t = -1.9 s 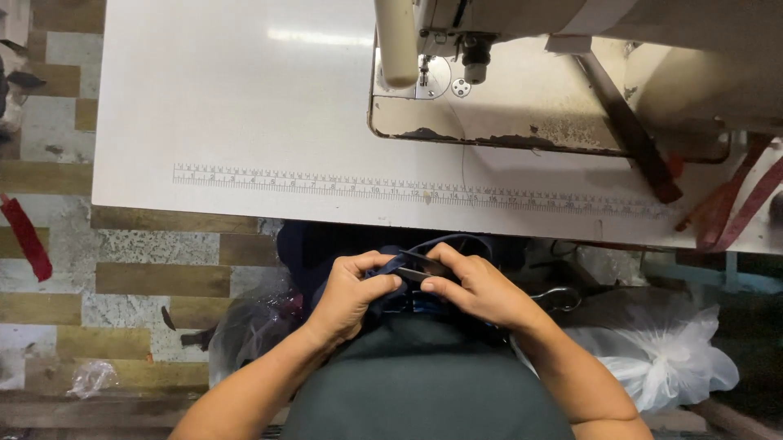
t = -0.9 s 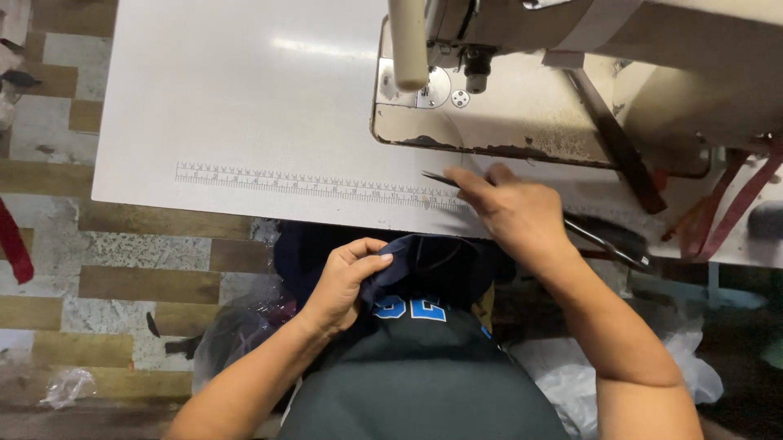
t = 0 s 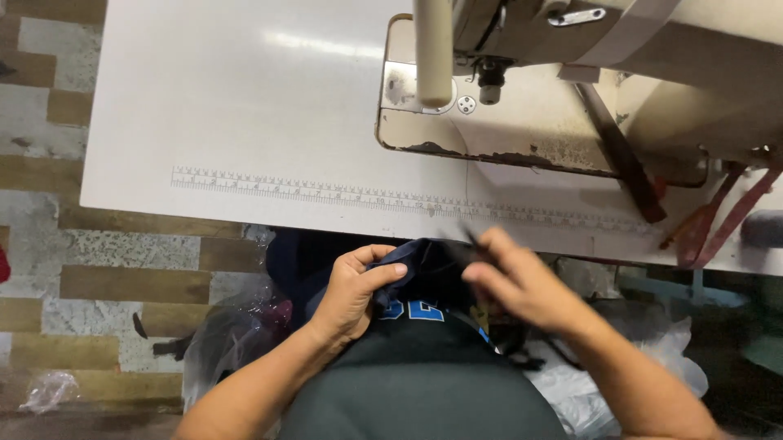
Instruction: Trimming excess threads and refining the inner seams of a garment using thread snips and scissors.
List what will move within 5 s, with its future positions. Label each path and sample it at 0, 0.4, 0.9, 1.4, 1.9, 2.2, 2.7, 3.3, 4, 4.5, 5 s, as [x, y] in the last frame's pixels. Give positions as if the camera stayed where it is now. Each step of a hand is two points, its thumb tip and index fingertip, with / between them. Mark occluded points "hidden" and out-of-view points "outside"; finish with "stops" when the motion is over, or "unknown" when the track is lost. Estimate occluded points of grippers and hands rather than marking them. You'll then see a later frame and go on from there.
navy blue garment: [373, 266] [381, 272] [374, 272] [373, 269] [374, 274] [381, 274] [388, 273] [371, 259] stops
large black tailor's scissors: [502, 291] [474, 299] [475, 291] [468, 300] [470, 296] [518, 268] [506, 153] stops
left hand: [410, 269]/[403, 256] [414, 282]/[407, 262] [385, 291]/[386, 273] [396, 291]/[397, 270] [383, 293]/[389, 275] [393, 276]/[398, 269] [385, 231]/[391, 220] [367, 215]/[369, 224] [375, 226]/[384, 229] [375, 236]/[380, 234] [313, 197]/[323, 210]
right hand: [466, 275]/[474, 263] [431, 290]/[433, 283] [448, 275]/[445, 271] [427, 293]/[430, 284] [437, 284]/[438, 277] [478, 258]/[472, 230] [442, 146]/[440, 122] [411, 214]/[409, 229] [401, 214]/[399, 217] [410, 215]/[421, 215] [440, 250]/[439, 246]

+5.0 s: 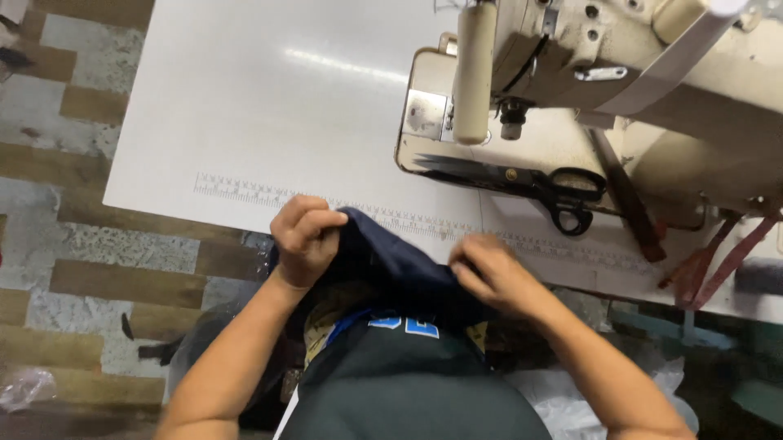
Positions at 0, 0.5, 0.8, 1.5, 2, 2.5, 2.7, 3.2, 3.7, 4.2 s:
navy blue garment: [385, 271] [397, 281] [408, 285] [409, 294] [415, 297] [415, 298] [411, 284] [416, 301] [418, 298] [436, 301]
left hand: [337, 207]/[344, 221] [386, 233]/[388, 273] [410, 243]/[410, 271] [427, 273]/[435, 274] [434, 269]/[440, 258] [433, 265]/[439, 263] [400, 244]/[405, 244] [439, 285]/[434, 272] [443, 283]/[445, 270] [456, 281]/[445, 281]
right hand: [453, 268]/[452, 264] [471, 261]/[461, 241] [452, 257]/[455, 253] [440, 266]/[442, 262] [453, 266]/[454, 265] [447, 271]/[446, 277] [488, 259]/[485, 259] [445, 259]/[450, 260] [459, 279]/[460, 255] [482, 272]/[475, 285]

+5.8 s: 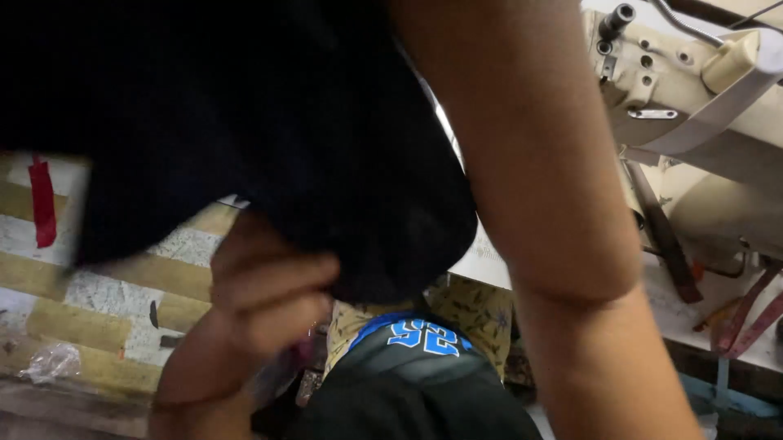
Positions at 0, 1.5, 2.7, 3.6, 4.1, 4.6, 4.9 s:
navy blue garment: [257, 122] [358, 133] [357, 134] [367, 138] stops
left hand: [326, 306]/[323, 315] [423, 257]/[424, 257] [442, 225]/[444, 244] [459, 256]/[464, 250] [461, 265]/[458, 262] [464, 261]/[468, 260] [469, 270]/[461, 269]
right hand: [271, 90]/[220, 4] [457, 243]/[456, 249] [484, 239]/[483, 235] [472, 243]/[473, 236] [475, 234]/[467, 233] [482, 243]/[474, 238] [482, 236]/[477, 234]

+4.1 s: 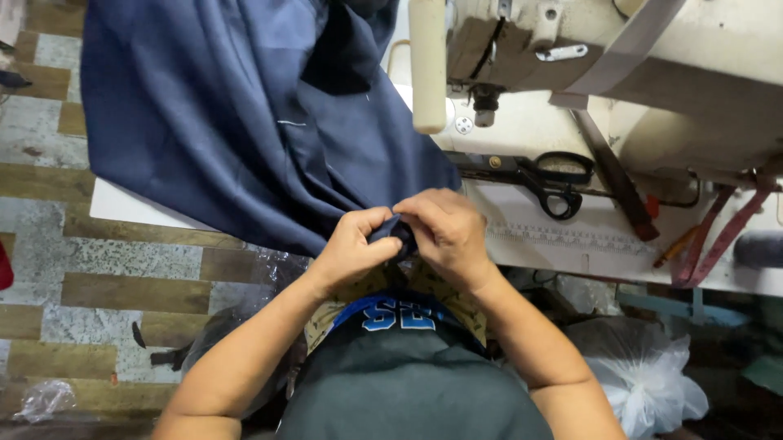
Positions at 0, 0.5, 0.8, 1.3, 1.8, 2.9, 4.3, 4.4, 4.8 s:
navy blue garment: [263, 122] [261, 121] [265, 120] [272, 121] [272, 124] [279, 129] [270, 136] stops
left hand: [405, 243]/[402, 241] [408, 239]/[412, 238] [413, 248]/[405, 248] [407, 244]/[416, 242] [416, 251]/[416, 239] [426, 254]/[436, 241] [403, 207]/[403, 221] [407, 209]/[406, 222] [413, 239]/[414, 229]
right hand: [407, 211]/[397, 211] [420, 219]/[409, 215] [417, 212]/[410, 210] [425, 221]/[413, 217] [436, 221]/[429, 212] [447, 237]/[443, 230] [465, 205]/[469, 178] [457, 206]/[457, 194] [422, 223]/[418, 216]

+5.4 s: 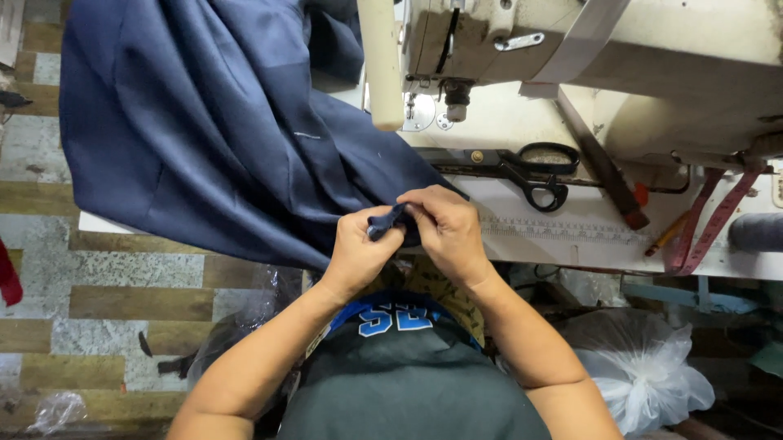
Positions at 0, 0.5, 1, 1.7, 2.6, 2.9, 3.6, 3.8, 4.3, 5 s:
navy blue garment: [239, 134] [238, 127] [235, 140] [247, 144] [249, 149] [246, 152] [248, 153] [249, 153] [246, 154] [259, 146]
large black tailor's scissors: [487, 159] [487, 157] [505, 166] [499, 277] [473, 274] [473, 287] [465, 291] [460, 281] [464, 276] [458, 283]
left hand: [401, 232]/[405, 219] [394, 237]/[392, 227] [423, 264]/[420, 209] [405, 255]/[404, 240] [398, 273]/[405, 247] [393, 249]/[395, 234] [396, 268]/[395, 245] [398, 269]/[398, 247] [394, 281]/[401, 254] [386, 272]/[404, 252]
right hand: [410, 201]/[398, 200] [431, 164]/[430, 149] [453, 167]/[443, 148] [465, 274]/[470, 259] [439, 264]/[436, 255] [440, 293]/[443, 225] [423, 285]/[425, 266] [417, 280]/[429, 261] [426, 269]/[434, 251] [423, 271]/[426, 245]

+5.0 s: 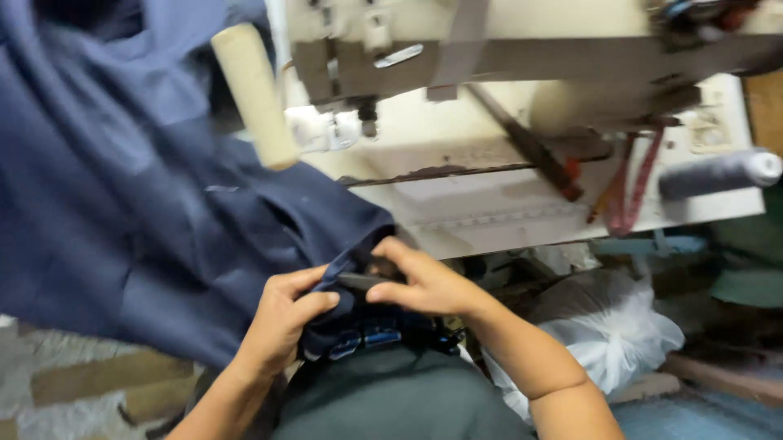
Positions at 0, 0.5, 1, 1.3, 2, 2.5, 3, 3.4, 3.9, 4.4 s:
navy blue garment: [171, 202] [156, 200] [165, 213] [163, 211] [164, 209] [156, 213] [156, 214] [149, 225] [169, 222] [165, 225]
large black tailor's scissors: [410, 293] [423, 272] [412, 286] [404, 283] [401, 285] [405, 287] [410, 275] [401, 260] [491, 243] [416, 284]
left hand: [336, 299]/[351, 274] [332, 304]/[349, 269] [341, 286]/[344, 261] [344, 286]/[348, 257] [335, 290]/[342, 259] [348, 303]/[344, 268] [328, 277]/[325, 250] [341, 309]/[350, 305] [337, 262]/[334, 252] [342, 270]/[344, 257]
right hand: [373, 289]/[374, 261] [387, 264]/[392, 239] [371, 288]/[374, 265] [363, 288]/[366, 265] [362, 284]/[362, 263] [364, 290]/[367, 264] [376, 281]/[385, 252] [360, 252]/[378, 224] [447, 215]/[461, 201] [370, 280]/[375, 266]

